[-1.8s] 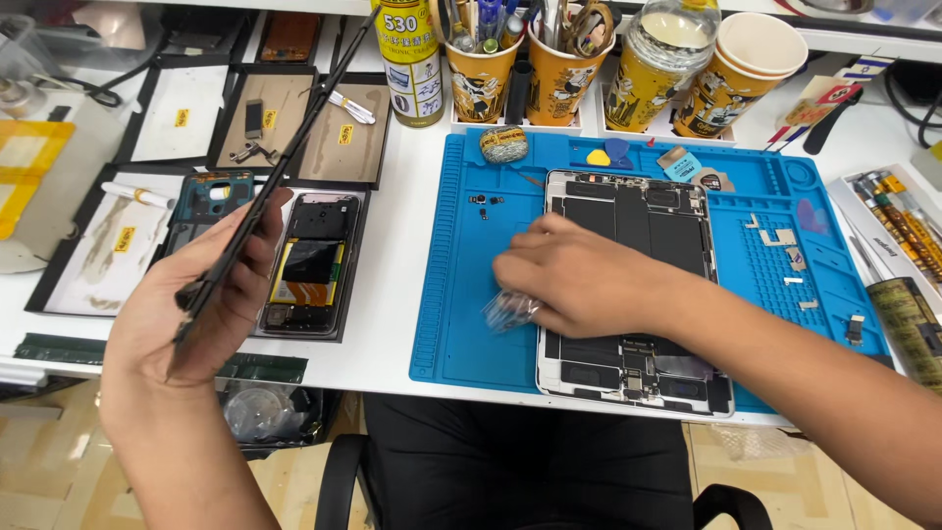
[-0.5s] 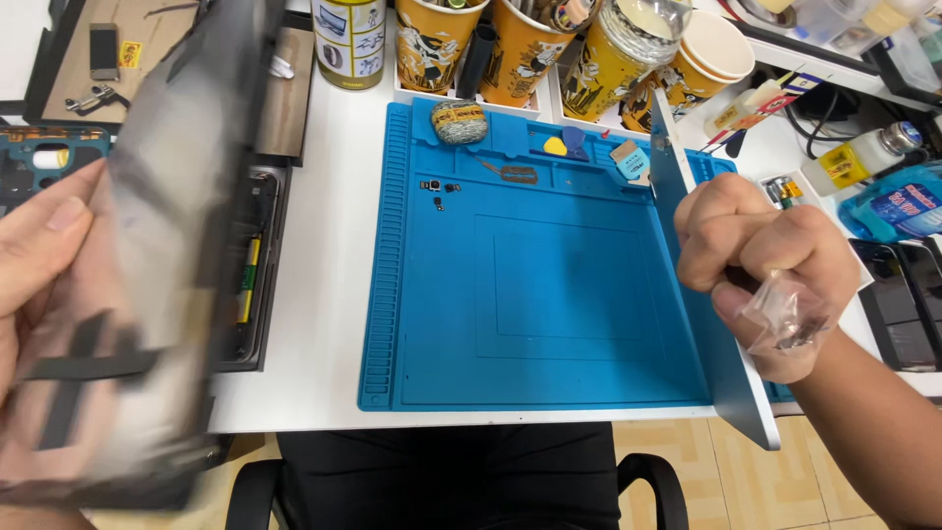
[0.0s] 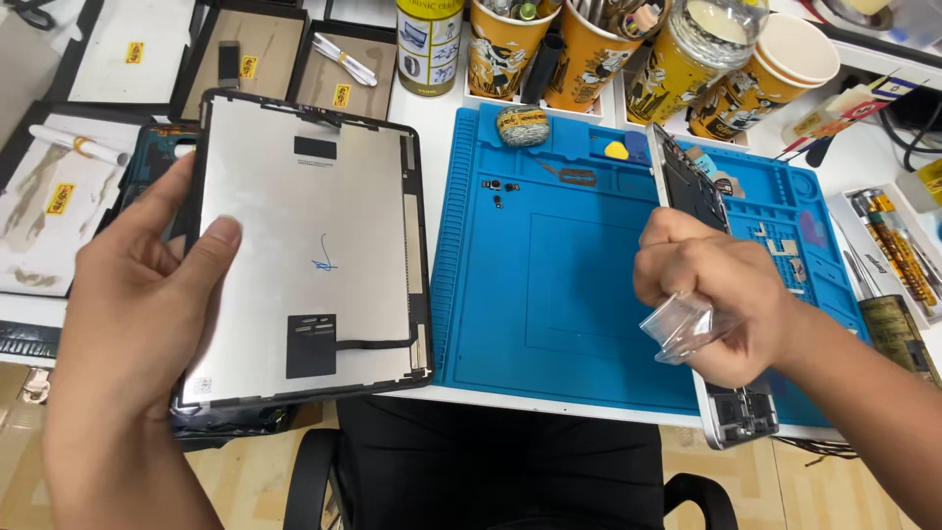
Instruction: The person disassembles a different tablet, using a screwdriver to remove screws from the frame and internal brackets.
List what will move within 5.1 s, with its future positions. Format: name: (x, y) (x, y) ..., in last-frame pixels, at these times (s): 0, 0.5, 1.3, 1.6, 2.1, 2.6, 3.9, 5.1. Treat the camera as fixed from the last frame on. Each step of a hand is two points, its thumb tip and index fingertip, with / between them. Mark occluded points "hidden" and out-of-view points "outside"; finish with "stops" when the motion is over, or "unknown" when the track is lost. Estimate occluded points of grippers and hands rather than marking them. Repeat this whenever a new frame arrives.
tablet display panel: (306, 250) (322, 253) (341, 255) stops
opened tablet body: (709, 287) (717, 290) (741, 287) (748, 285) (768, 292) (773, 293) (692, 311) (699, 313)
small clear plastic bag: (686, 325) (699, 329) (729, 330) (755, 330) (745, 336) (706, 333) (553, 347) (559, 348)
left hand: (227, 224)/(187, 160) (258, 221)/(217, 168) (282, 231)/(227, 184) (313, 205)/(277, 164) (687, 149)/(684, 157) (651, 168)/(638, 157) (484, 209)/(488, 192) (519, 206)/(519, 197)
right hand: (657, 313)/(690, 315) (668, 316)/(704, 316) (693, 314)/(737, 316) (712, 302)/(755, 310) (725, 326)/(746, 320) (697, 333)/(707, 324) (574, 354)/(583, 335) (581, 351)/(586, 334)

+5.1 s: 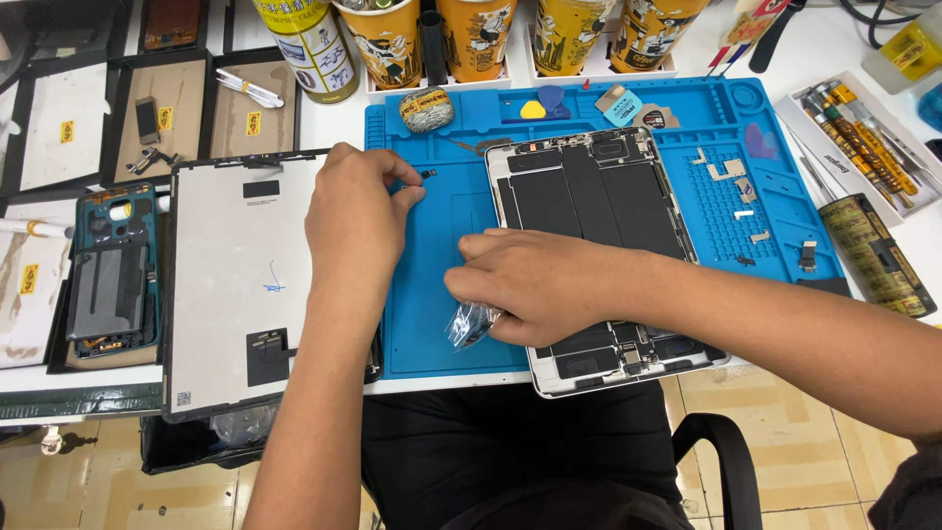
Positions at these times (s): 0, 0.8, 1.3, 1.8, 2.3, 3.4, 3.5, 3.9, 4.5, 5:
opened tablet body: (601, 261) (622, 271) (632, 262) (625, 267) (608, 267) (597, 268) stops
small clear plastic bag: (471, 322) (597, 229) (777, 256) (787, 280) (797, 342) (743, 293) (722, 270) (571, 366) (581, 364) (596, 379)
small black flex cable connector: hidden (604, 234) (780, 260) (789, 282) (802, 347) (748, 302) (720, 315) (573, 379) (587, 382) (594, 385)
left hand: (418, 192)/(415, 184) (462, 297)/(460, 282) (559, 326)/(528, 263) (542, 329)/(534, 285) (585, 393)/(570, 354) (204, 446)/(192, 415) (278, 459)/(279, 431) (548, 386)/(543, 352) (566, 384)/(560, 368) (566, 387)/(579, 367)
right hand: (496, 320)/(492, 304) (595, 252)/(583, 228) (739, 272)/(778, 283) (739, 287)/(765, 299) (721, 340)/(791, 348) (752, 296)/(709, 286) (740, 285)/(709, 287) (588, 365)/(583, 366) (600, 351)/(592, 369) (606, 344)/(595, 384)

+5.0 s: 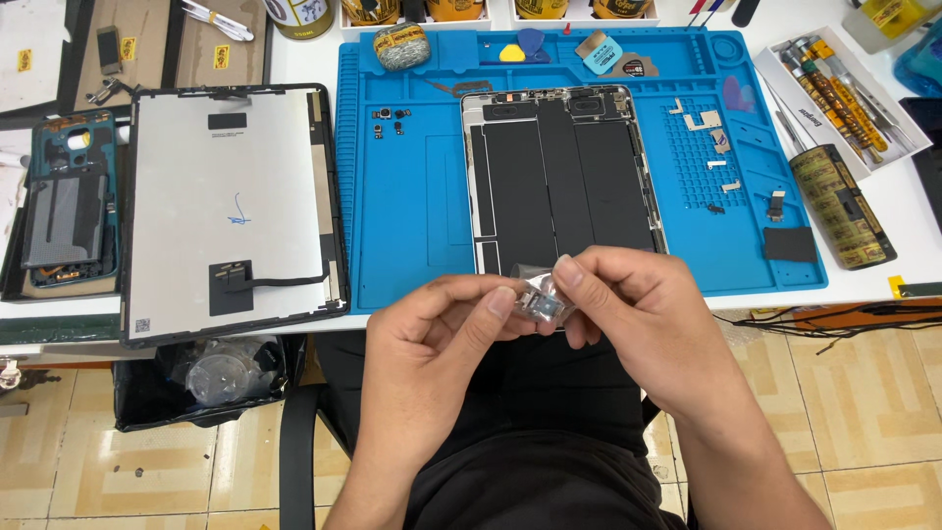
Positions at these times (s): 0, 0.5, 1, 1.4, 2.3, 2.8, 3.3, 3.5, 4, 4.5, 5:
small clear plastic bag: (543, 299) (539, 276) (561, 249) (558, 243) (560, 242) (550, 234) (535, 241) (540, 244) (521, 228) (525, 234) (535, 226)
small black flex cable connector: (542, 305) (536, 285) (552, 262) (549, 255) (551, 248) (538, 237) (529, 244) (534, 247) (516, 233) hidden hidden
left hand: (509, 298)/(525, 283) (515, 289)/(516, 262) (544, 284)/(529, 269) (534, 285)/(533, 268) (552, 291)/(539, 273) (530, 272)/(526, 263) (527, 274)/(532, 270) (522, 270)/(526, 272) (517, 257)/(498, 220) (507, 251)/(479, 209) (515, 233)/(510, 217)
right hand: (557, 268)/(546, 310) (554, 271)/(531, 247) (559, 280)/(575, 272) (557, 272)/(569, 265) (567, 260)/(566, 270) (551, 252)/(573, 228) (539, 262)/(548, 248) (548, 261)/(567, 265) (528, 257)/(540, 232) (550, 241)/(553, 211) (560, 227)/(558, 222)

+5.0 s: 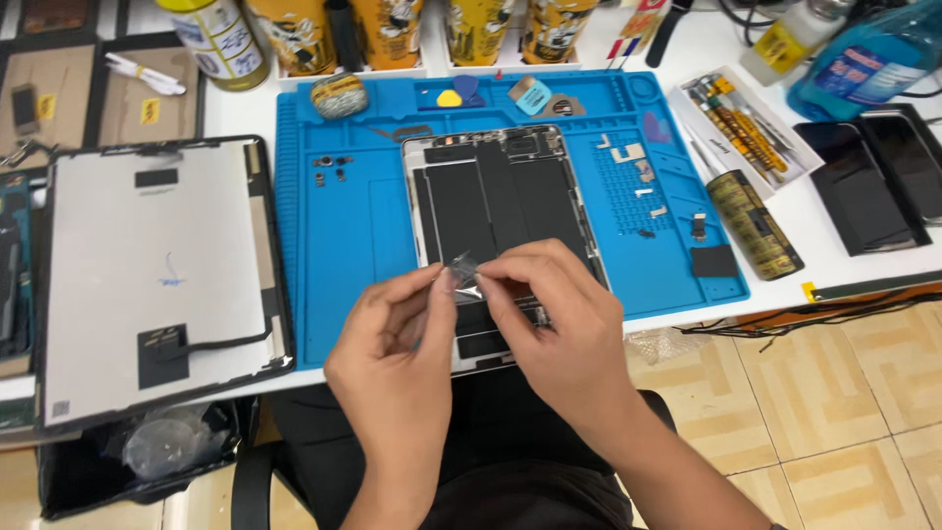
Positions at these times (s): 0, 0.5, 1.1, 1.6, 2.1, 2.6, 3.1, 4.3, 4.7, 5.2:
small clear plastic bag: (464, 277) (491, 266) (472, 257) (467, 250) (496, 196) (501, 192) (516, 197) (496, 190) (504, 199) (506, 207)
small black flex cable connector: hidden hidden (433, 252) (434, 237) (479, 168) (487, 171) hidden (479, 176) (490, 187) (492, 207)
left hand: (446, 284)/(440, 269) (463, 269)/(450, 264) (430, 265)/(420, 248) (426, 250)/(421, 227) (466, 173)/(479, 164) (486, 181)/(480, 188) (505, 175)/(510, 174) (477, 160)/(485, 131) (478, 165)/(469, 141) (478, 176)/(455, 148)
right hand: (487, 276)/(484, 272) (513, 265)/(511, 262) (525, 250)/(549, 217) (515, 258)/(507, 237) (516, 247)/(519, 237) (527, 232)/(519, 208) (528, 232)/(527, 205) (526, 240)/(508, 212) (521, 247)/(508, 227) (533, 238)/(509, 197)

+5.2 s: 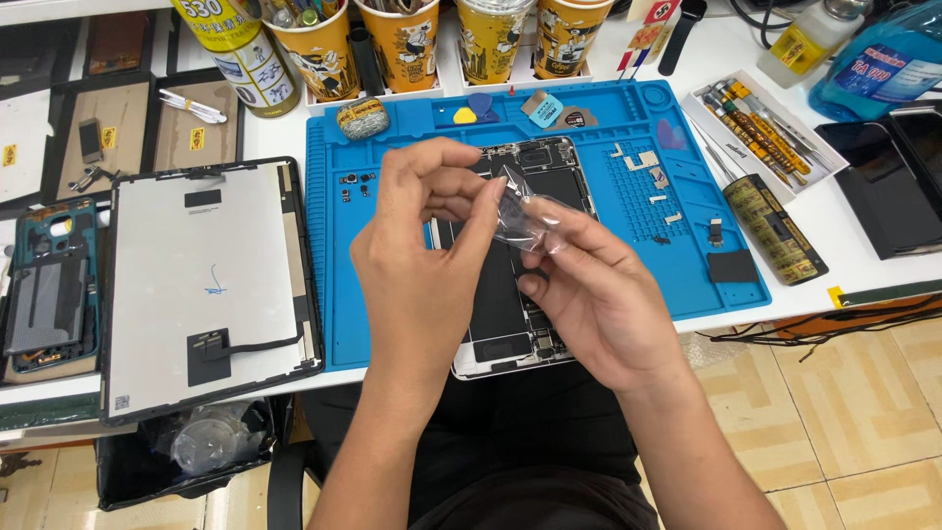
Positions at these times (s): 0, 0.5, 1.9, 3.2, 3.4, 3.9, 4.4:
small clear plastic bag: (523, 213) (510, 217) (515, 234) (459, 119) (451, 118) (450, 128) (450, 128)
small black flex cable connector: (509, 213) (504, 213) (518, 247) (591, 234) (582, 243) (585, 240) (539, 316)
left hand: (494, 185)/(473, 161) (488, 190)/(467, 171) (506, 228)/(480, 183) (436, 105)/(430, 59) (408, 113)/(418, 98) (407, 135)/(416, 142) (536, 337)/(526, 303)
right hand: (549, 243)/(527, 204) (545, 253)/(518, 206) (547, 254)/(535, 222) (608, 226)/(609, 224) (599, 235)/(599, 230) (602, 234)/(600, 232) (558, 323)/(554, 315)

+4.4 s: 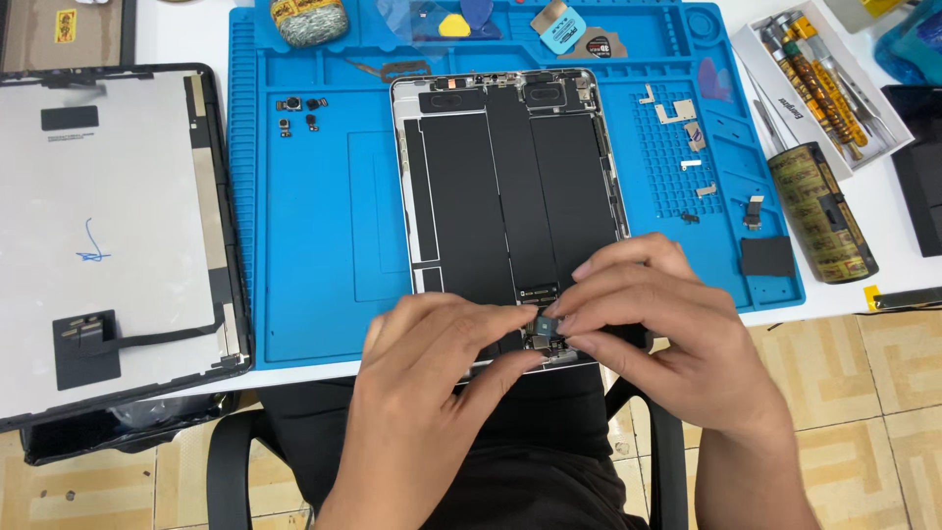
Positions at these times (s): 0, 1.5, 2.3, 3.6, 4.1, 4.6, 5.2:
small black flex cable connector: (546, 331) (559, 321) (575, 301) (574, 290) (590, 330) (608, 307) (605, 307)
tiny blue protective cap: (546, 325) hidden hidden (333, 242) stops
left hand: (540, 360)/(532, 315) (550, 337)/(546, 329) (393, 238)/(391, 242) (567, 312)/(559, 279) (566, 294)/(577, 313) (534, 379)/(517, 355) (538, 378)/(534, 369)
right hand: (572, 342)/(566, 330) (567, 334)/(571, 315) (587, 304)/(595, 282) (592, 287)/(598, 271) (603, 335)/(600, 297) (616, 321)/(609, 286) (616, 315)/(618, 287)

